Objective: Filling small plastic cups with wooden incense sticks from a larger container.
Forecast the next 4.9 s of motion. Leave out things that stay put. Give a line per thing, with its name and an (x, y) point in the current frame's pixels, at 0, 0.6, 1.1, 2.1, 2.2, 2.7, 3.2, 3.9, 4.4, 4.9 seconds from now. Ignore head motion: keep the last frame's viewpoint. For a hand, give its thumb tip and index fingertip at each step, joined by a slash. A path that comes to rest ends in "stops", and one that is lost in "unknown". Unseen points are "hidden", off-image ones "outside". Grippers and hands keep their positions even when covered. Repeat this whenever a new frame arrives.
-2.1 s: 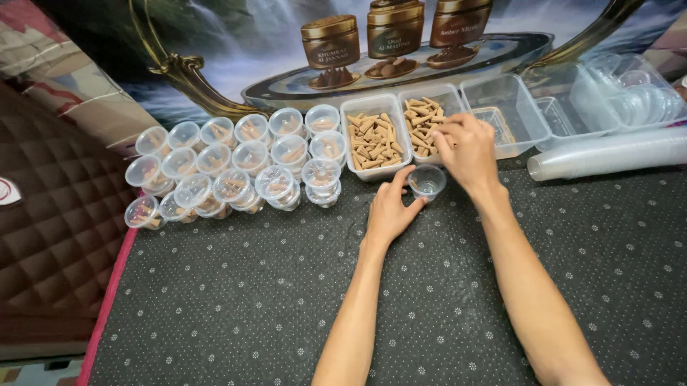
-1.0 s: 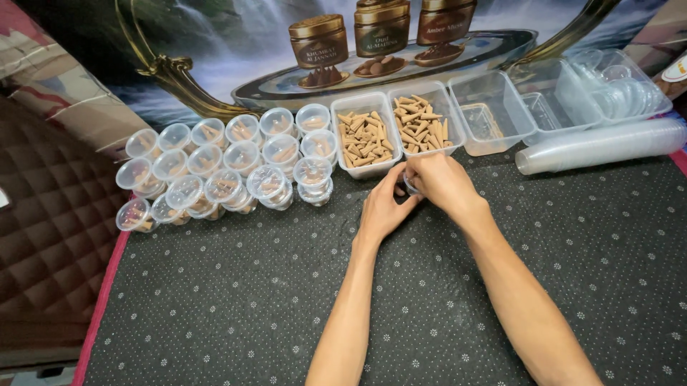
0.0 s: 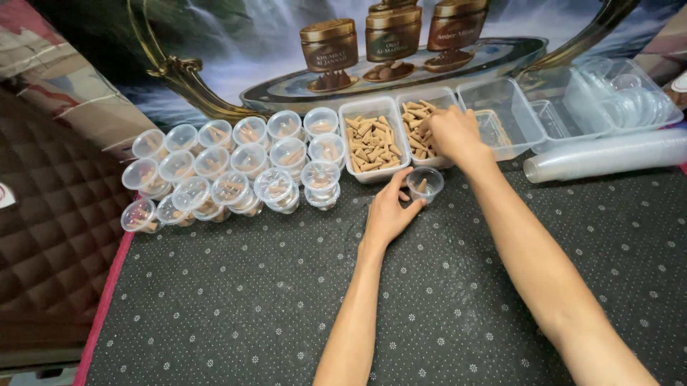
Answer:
small clear plastic cup: (424, 184) (424, 184) (424, 183) (421, 183) (421, 183) (426, 184) (424, 184) (423, 182) (424, 182) (474, 196)
tan incense cone: hidden hidden (431, 133) (426, 185) (425, 186) (425, 189) (425, 189) hidden hidden hidden
left hand: (423, 204)/(412, 169) (423, 204)/(411, 169) (422, 203)/(412, 168) (424, 203)/(414, 169) (423, 203)/(414, 169) (424, 203)/(414, 168) (424, 203)/(413, 168) (424, 202)/(414, 167) (426, 202)/(416, 166) (474, 215)/(464, 181)
right hand: (433, 133)/(423, 135) (433, 139)/(431, 139) (434, 137)/(431, 131) (431, 187)/(430, 184) (431, 186)/(429, 182) (433, 143)/(428, 142) (432, 140)/(429, 138) (443, 178)/(437, 177) (443, 186)/(440, 186) (490, 194)/(485, 190)

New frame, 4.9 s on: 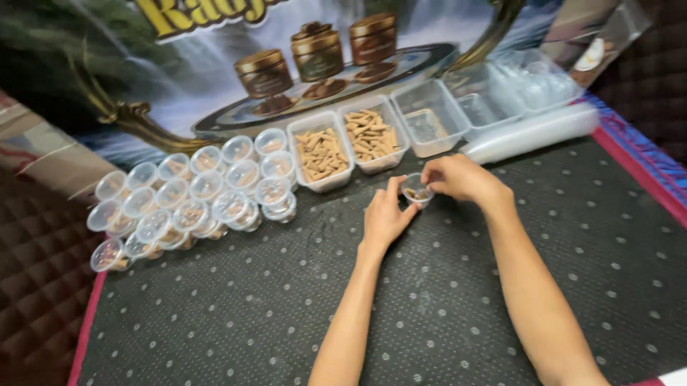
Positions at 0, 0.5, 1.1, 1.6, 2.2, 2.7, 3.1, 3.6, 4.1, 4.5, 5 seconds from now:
small clear plastic cup: (416, 191) (536, 178) (550, 167) (549, 168) (546, 169) (546, 168) (547, 168) (548, 168) (551, 167) (541, 167) (520, 167)
round clear plastic lid: hidden hidden hidden hidden hidden hidden hidden hidden hidden (567, 76) (566, 142)
left hand: (419, 208)/(406, 178) (538, 195)/(526, 167) (552, 184)/(538, 152) (554, 184)/(538, 153) (552, 185)/(537, 154) (552, 184)/(537, 153) (552, 185)/(538, 153) (554, 183)/(538, 152) (553, 183)/(538, 152) (540, 182)/(528, 149) (526, 187)/(506, 154)
right hand: (431, 187)/(427, 184) (541, 167)/(540, 163) (587, 102)/(583, 97) (552, 91)/(549, 87) (537, 94)/(540, 89) (534, 97)/(536, 97) (532, 97)/(537, 80) (533, 95)/(535, 97) (554, 78)/(551, 76) (574, 78)/(566, 64) (557, 138)/(553, 124)

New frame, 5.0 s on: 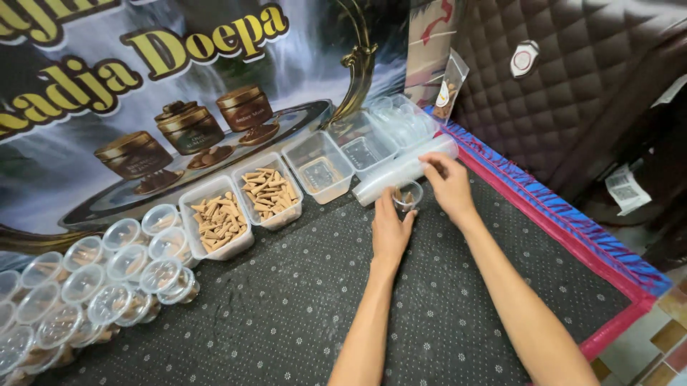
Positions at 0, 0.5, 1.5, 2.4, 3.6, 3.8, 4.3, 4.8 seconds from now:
round clear plastic lid: (433, 169) (423, 199) (413, 215) stops
left hand: (413, 214)/(391, 187) (413, 208)/(396, 192) (402, 205)/(403, 201) (405, 206)/(405, 202) (408, 206)/(403, 196) (405, 205)/(402, 200) (410, 207)/(408, 198) (404, 205)/(402, 201)
right hand: (425, 167)/(419, 156) (430, 188)/(425, 181) (411, 200)/(407, 194) (414, 203)/(406, 195) (412, 200)/(413, 195) (412, 201)/(411, 195) stops

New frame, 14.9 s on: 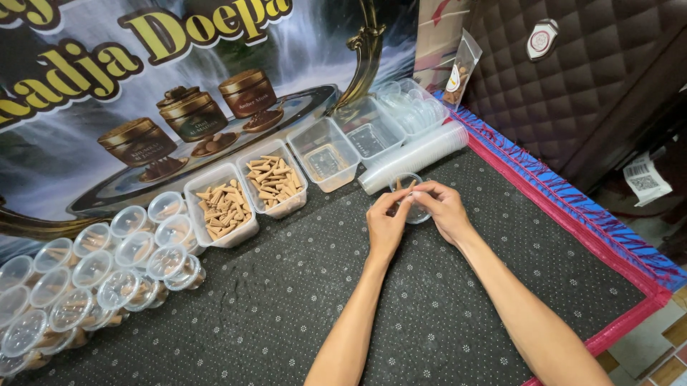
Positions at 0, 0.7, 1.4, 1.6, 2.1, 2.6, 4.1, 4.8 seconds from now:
round clear plastic lid: (416, 207) (417, 208) (417, 208) (417, 206) (417, 208) (421, 207) (410, 192) (406, 184)
left hand: (413, 197)/(412, 189) (415, 199)/(413, 189) (412, 198)/(411, 190) (419, 203)/(416, 188) (409, 197)/(408, 191) (400, 194)/(404, 185) (413, 204)/(391, 185) (412, 199)/(396, 177)

